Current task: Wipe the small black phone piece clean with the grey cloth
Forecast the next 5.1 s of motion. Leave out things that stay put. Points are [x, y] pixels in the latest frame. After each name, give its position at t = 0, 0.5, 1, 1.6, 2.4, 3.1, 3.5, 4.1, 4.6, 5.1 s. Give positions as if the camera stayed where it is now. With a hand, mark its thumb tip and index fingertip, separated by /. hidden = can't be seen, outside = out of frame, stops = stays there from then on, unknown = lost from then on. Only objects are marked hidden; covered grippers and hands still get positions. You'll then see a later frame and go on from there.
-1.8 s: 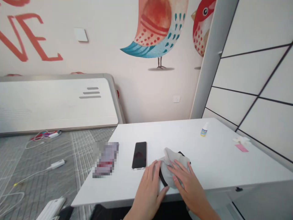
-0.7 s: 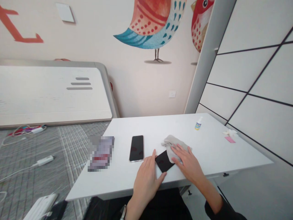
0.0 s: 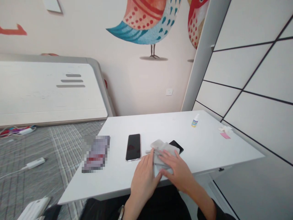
black smartphone: [170, 152] [165, 155] [167, 155] [163, 159] [162, 159] [165, 157] [163, 159] [165, 157] [166, 156] [164, 154]
grey cloth: [163, 154] [169, 150] [172, 155] [172, 155] [173, 149] [158, 159] [166, 156] [157, 160] [158, 160] [155, 161]
left hand: [159, 169]/[154, 150] [159, 169]/[155, 150] [160, 168]/[154, 152] [158, 171]/[154, 154] [156, 168]/[158, 159] [154, 169]/[157, 167] [156, 168]/[157, 162] [154, 169]/[155, 169] [154, 169]/[155, 162] [151, 172]/[154, 168]
right hand: [159, 169]/[158, 154] [164, 164]/[163, 152] [164, 176]/[164, 157] [167, 173]/[167, 155] [168, 161]/[169, 145] [152, 185]/[151, 160] [157, 173]/[158, 151] [148, 191]/[149, 163] [151, 188]/[153, 159] [145, 195]/[147, 162]

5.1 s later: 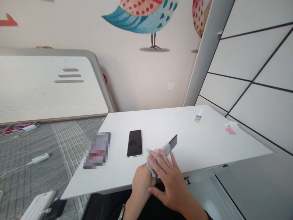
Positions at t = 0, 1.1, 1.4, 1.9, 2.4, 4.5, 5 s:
black smartphone: [166, 150] [163, 153] [166, 156] [166, 155] [166, 155] hidden hidden
grey cloth: [157, 158] [165, 152] [167, 151] [162, 157] [165, 151] [152, 168] [154, 160]
left hand: [153, 168]/[156, 164] [160, 155]/[164, 153] [161, 157]/[167, 154] unknown
right hand: [146, 192]/[149, 159] [166, 169]/[172, 148] [174, 159]/[167, 147] [156, 171]/[156, 148] [162, 166]/[161, 142] [146, 154]/[151, 154] [161, 141]/[155, 144]

